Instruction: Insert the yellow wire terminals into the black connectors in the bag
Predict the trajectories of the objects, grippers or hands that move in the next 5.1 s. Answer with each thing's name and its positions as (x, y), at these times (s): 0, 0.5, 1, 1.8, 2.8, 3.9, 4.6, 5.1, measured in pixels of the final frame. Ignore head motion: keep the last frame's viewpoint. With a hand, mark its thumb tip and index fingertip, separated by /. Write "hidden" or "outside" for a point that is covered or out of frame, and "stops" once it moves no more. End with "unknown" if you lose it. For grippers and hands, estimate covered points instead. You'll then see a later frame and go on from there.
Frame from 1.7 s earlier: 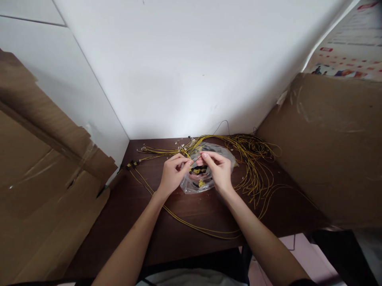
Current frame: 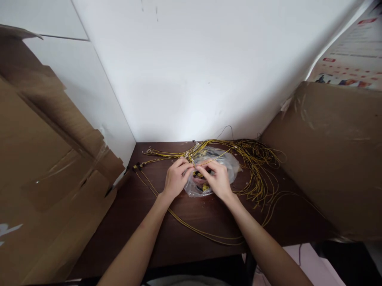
yellow and black wire pair: (208, 160) (221, 159) (221, 162) (216, 160) (270, 180) (240, 196) (191, 215) (209, 218)
left hand: (193, 168)/(195, 167) (189, 165)/(191, 165) (190, 167)/(193, 166) (186, 162)/(188, 162) (177, 152)/(179, 152) (179, 153)/(180, 155) (176, 154)/(180, 156) (178, 153)/(180, 153)
right hand: (199, 168)/(197, 170) (217, 159)/(214, 160) (198, 169)/(195, 169) (224, 158)/(223, 159) unknown

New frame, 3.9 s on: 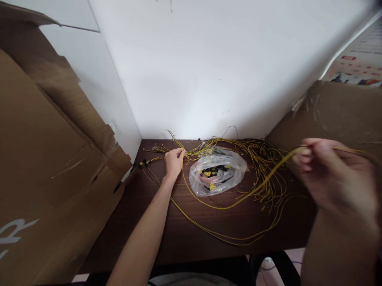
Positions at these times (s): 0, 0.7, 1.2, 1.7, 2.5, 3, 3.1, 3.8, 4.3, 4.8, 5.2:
yellow and black wire pair: (248, 196) (199, 214) (219, 218) (262, 218) (252, 219) (236, 220) (236, 221) (228, 222) (230, 228) stops
left hand: (185, 151)/(187, 153) (183, 152)/(187, 154) (185, 151)/(186, 151) (179, 149)/(179, 148) (197, 150)/(201, 152) (213, 162)/(214, 165) (213, 162)/(213, 165) (212, 161)/(213, 164) (217, 164)/(217, 167) (217, 165)/(218, 165) (212, 160)/(213, 157)

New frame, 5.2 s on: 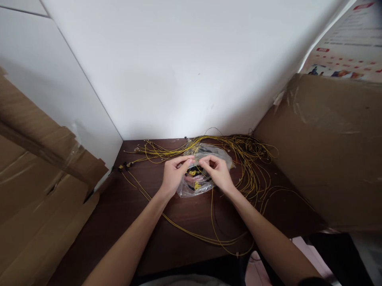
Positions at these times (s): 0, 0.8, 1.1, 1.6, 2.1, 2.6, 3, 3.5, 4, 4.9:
left hand: (193, 161)/(195, 157) (194, 162)/(194, 158) (192, 161)/(192, 157) (193, 162)/(193, 158) (194, 163)/(193, 157) (190, 159)/(188, 155) (197, 163)/(197, 164) stops

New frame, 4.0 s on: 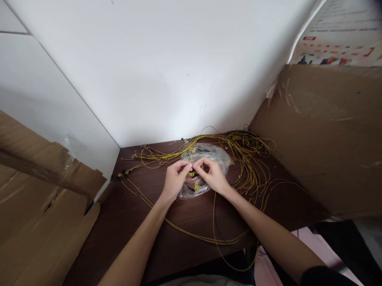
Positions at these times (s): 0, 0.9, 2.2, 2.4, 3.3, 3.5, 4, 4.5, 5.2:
left hand: (193, 165)/(193, 166) (193, 165)/(194, 166) (190, 169)/(184, 165) (192, 167)/(185, 167) (193, 168)/(193, 173) (192, 167)/(192, 171) stops

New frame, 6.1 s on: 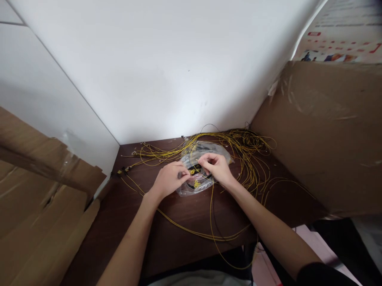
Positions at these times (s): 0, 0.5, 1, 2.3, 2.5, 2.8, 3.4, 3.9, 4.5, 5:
small black connector: hidden hidden (191, 187) (193, 167) (194, 168) (192, 167) (191, 166) (191, 165) (192, 165) (189, 162)
left hand: (189, 175)/(190, 178) (189, 177)/(190, 173) (193, 188)/(196, 186) (192, 168)/(194, 167) (193, 169)/(196, 168) (191, 168)/(194, 167) (192, 168)/(194, 166) (192, 167)/(194, 165) (193, 167)/(195, 166) (190, 165)/(191, 161)
right hand: (198, 161)/(200, 164) (197, 162)/(199, 165) (196, 164)/(198, 166) (197, 168)/(198, 170) (196, 168)/(198, 170) (195, 167)/(197, 169) (194, 165)/(201, 163) (194, 166)/(197, 163) (194, 165)/(196, 168) (196, 162)/(198, 166)

